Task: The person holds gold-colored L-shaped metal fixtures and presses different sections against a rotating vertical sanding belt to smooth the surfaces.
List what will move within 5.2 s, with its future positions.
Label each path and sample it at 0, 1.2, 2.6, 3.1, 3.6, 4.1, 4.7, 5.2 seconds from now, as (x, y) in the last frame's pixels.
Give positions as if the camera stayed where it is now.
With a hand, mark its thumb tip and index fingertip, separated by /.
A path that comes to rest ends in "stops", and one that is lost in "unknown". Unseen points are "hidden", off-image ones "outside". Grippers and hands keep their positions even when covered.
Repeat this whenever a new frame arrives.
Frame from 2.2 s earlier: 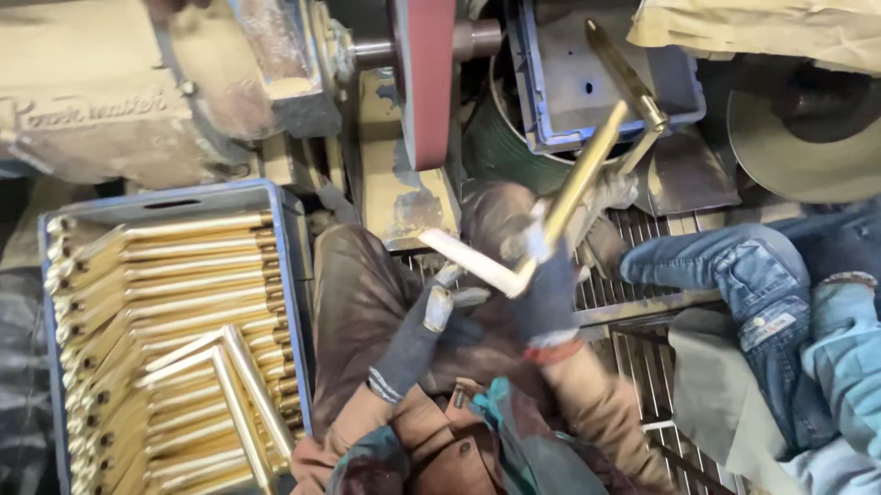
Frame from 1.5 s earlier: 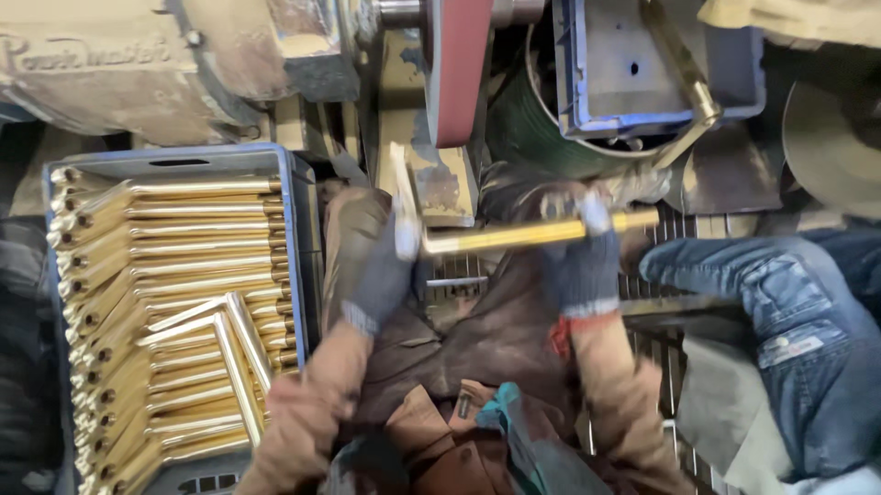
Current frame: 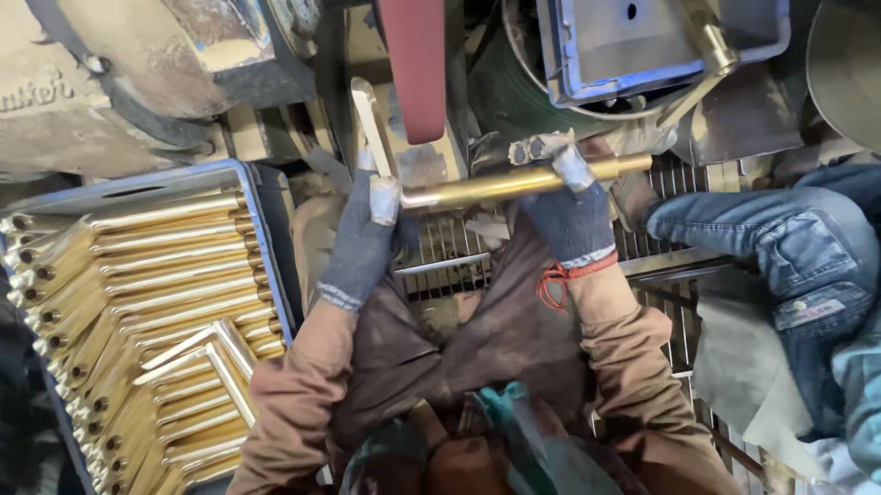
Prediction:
gold L-shaped metal fixture: (493, 187) (490, 217) (458, 154) (376, 294) (383, 309) (360, 172) (363, 170) (372, 175)
left hand: (389, 189)/(370, 154) (388, 210)/(378, 192) (383, 142)/(394, 155) (441, 307)/(428, 296) (342, 295)/(351, 282) (306, 158)/(321, 158) (315, 148)/(330, 152) (320, 162)/(332, 163)
right hand: (520, 172)/(531, 157) (560, 172)/(546, 163) (481, 144)/(486, 122) (443, 314)/(441, 250) (486, 299)/(472, 260) (452, 134)/(439, 135) (448, 130)/(432, 132) (451, 133)/(449, 157)

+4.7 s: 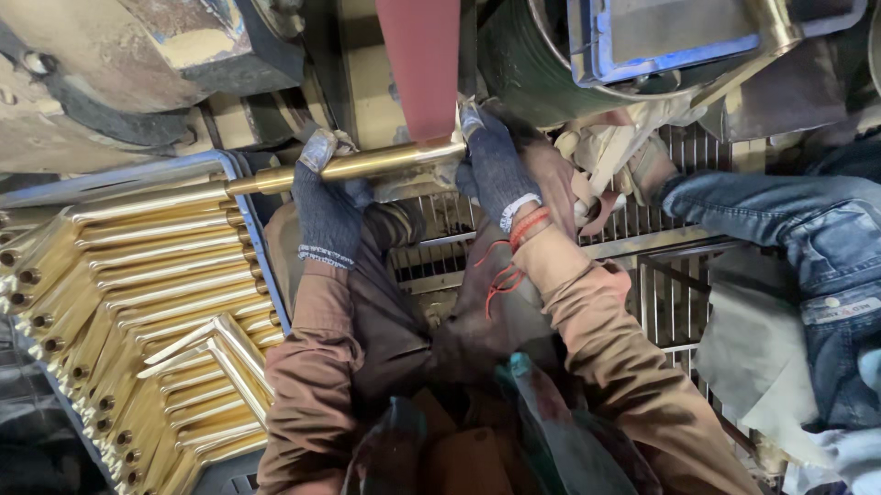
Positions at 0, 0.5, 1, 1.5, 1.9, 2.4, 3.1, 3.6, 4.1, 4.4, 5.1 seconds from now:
gold L-shaped metal fixture: (374, 162) (385, 168) (378, 176) (381, 164) (392, 179) (422, 315) (388, 222) (375, 178) (377, 174) (379, 172) (376, 181)
left hand: (319, 141)/(336, 144) (325, 155)/(340, 154) (325, 173)/(338, 159) (328, 146)/(344, 147) (344, 170)/(355, 169) (370, 327)/(368, 302) (348, 230)/(362, 213) (331, 175)/(340, 157) (338, 162)/(351, 153) (341, 154)/(353, 151) (338, 171)/(353, 152)
right hand: (470, 112)/(451, 113) (475, 119)/(471, 145) (484, 151)/(474, 125) (468, 117)/(457, 133) (474, 132)/(465, 153) (524, 311)/(528, 282) (485, 203)/(474, 188) (463, 143)/(449, 135) (466, 137)/(452, 138) (467, 128)/(454, 137) (470, 139)/(453, 131)

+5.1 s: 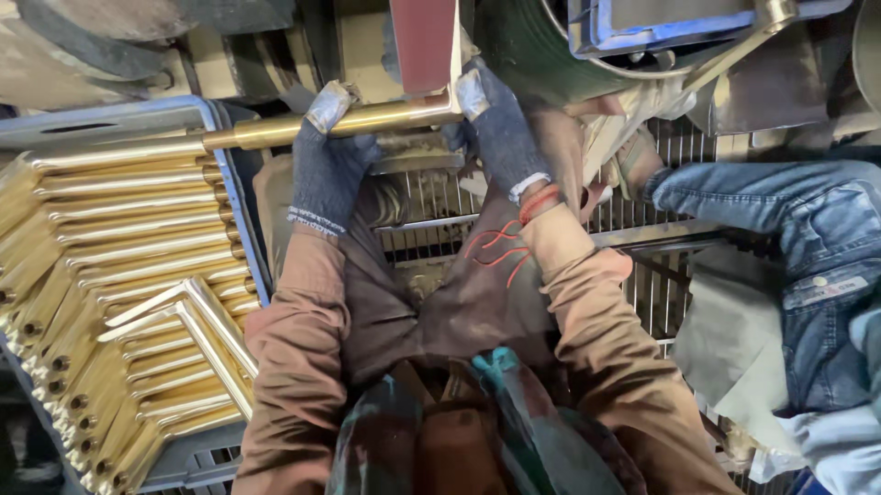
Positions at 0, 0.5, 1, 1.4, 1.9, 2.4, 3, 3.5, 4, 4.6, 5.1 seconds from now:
gold L-shaped metal fixture: (366, 120) (375, 119) (369, 112) (386, 210) (349, 164) (349, 139) (353, 148) (348, 153) (358, 151) (354, 154) (353, 143)
left hand: (326, 104)/(343, 89) (339, 94)/(353, 98) (339, 90)/(353, 80) (347, 200)/(357, 195) (337, 176)/(330, 163) (378, 130)/(367, 120) (388, 160)/(370, 151) (378, 161)/(362, 147) (385, 169)/(369, 148) (405, 161)/(387, 148) (360, 141)/(365, 140)
right hand: (467, 77)/(450, 73) (456, 72)/(454, 102) (455, 61)/(441, 78) (472, 201)/(476, 158) (391, 135)/(378, 124) (373, 140)/(367, 112) (376, 139)/(371, 114) (391, 129)/(388, 111) (400, 116)/(389, 102) (406, 96)/(395, 102) (409, 113)/(405, 106)

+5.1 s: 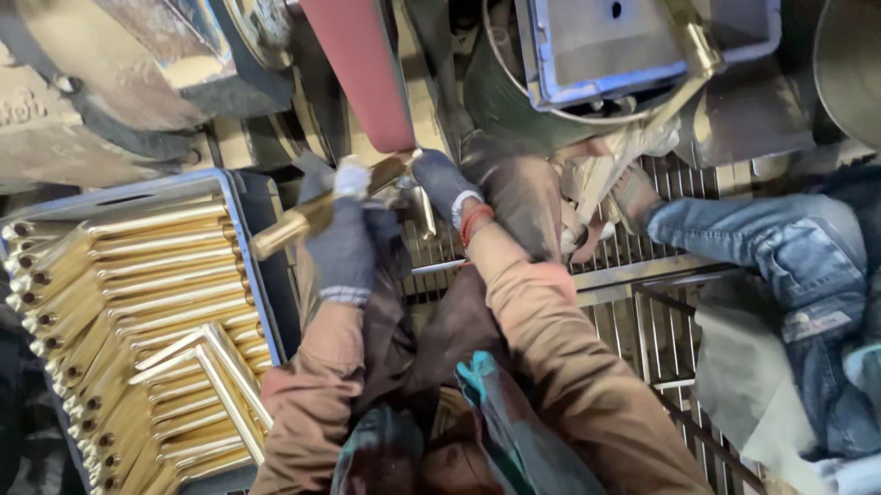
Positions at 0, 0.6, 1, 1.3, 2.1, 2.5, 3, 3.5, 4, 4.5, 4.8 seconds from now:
gold L-shaped metal fixture: (347, 195) (357, 208) (359, 207) (364, 215) (364, 206) (367, 213) (368, 204) (371, 193) (366, 208) (365, 344) (367, 336)
left hand: (348, 192)/(355, 191) (372, 196)/(364, 189) (370, 192)/(366, 182) (371, 193)/(365, 188) (377, 189)/(374, 184) (371, 184)/(370, 188) (377, 190)/(381, 193) (380, 178)/(376, 186) (375, 215)/(368, 208) (317, 363)/(311, 345) (328, 363)/(324, 354)
right hand: (398, 166)/(397, 161) (405, 188)/(402, 183) (410, 185)/(410, 184) (407, 184)/(410, 173) (424, 173)/(420, 160) (429, 167)/(427, 150) (437, 161)/(430, 123) (439, 151)/(430, 125) (443, 174)/(441, 138) (453, 348)/(443, 304) (461, 349)/(449, 318)

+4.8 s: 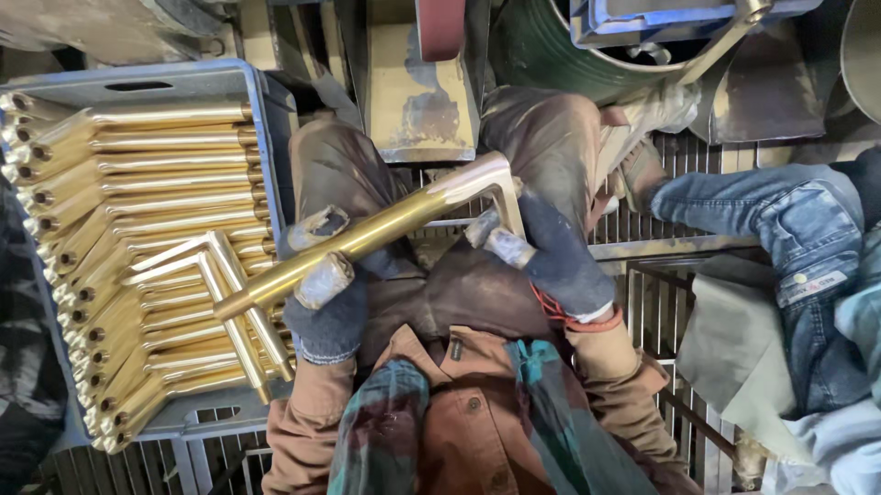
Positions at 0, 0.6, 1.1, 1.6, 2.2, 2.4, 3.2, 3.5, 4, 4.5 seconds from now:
gold L-shaped metal fixture: (392, 223) (402, 90) (400, 80) (402, 88) (398, 126) (400, 217) (400, 280) (409, 285) (402, 281) (370, 236)
left hand: (345, 255)/(341, 246) (391, 90)/(387, 80) (398, 75)/(392, 69) (399, 80)/(392, 71) (355, 151)/(357, 131) (313, 242)/(326, 222) (352, 293)/(339, 285) (354, 299)/(339, 290) (376, 292)/(354, 272) (351, 195)/(358, 183)
right hand: (493, 234)/(482, 206) (472, 118)/(477, 106) (481, 104)/(486, 81) (492, 75)/(489, 54) (492, 112)/(499, 76) (471, 181)/(478, 151) (434, 169)/(435, 127) (442, 171)/(449, 121) (522, 161)/(472, 152) (471, 269)/(456, 236)

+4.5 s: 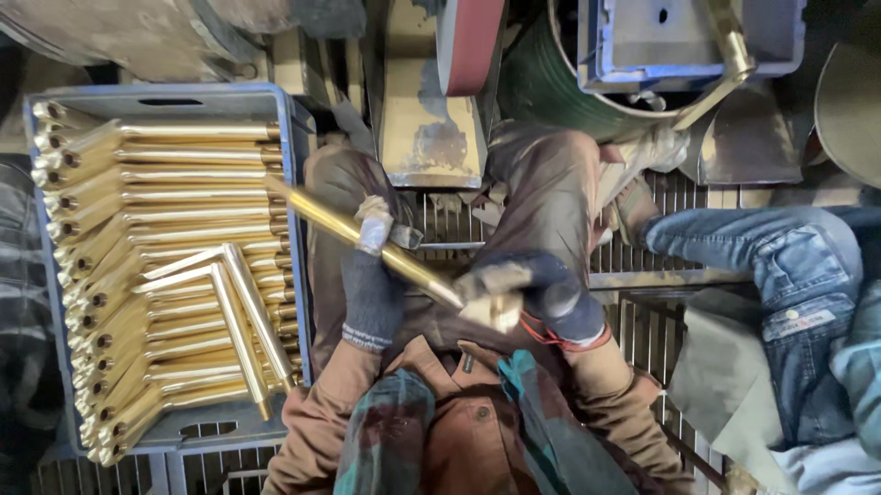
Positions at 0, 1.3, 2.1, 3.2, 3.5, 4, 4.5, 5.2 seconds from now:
gold L-shaped metal fixture: (396, 258) outside outside outside outside outside outside outside
left hand: (379, 219)/(384, 208) (523, 69)/(554, 14) outside outside outside outside outside outside
right hand: (495, 294)/(479, 262) outside outside outside outside outside outside outside

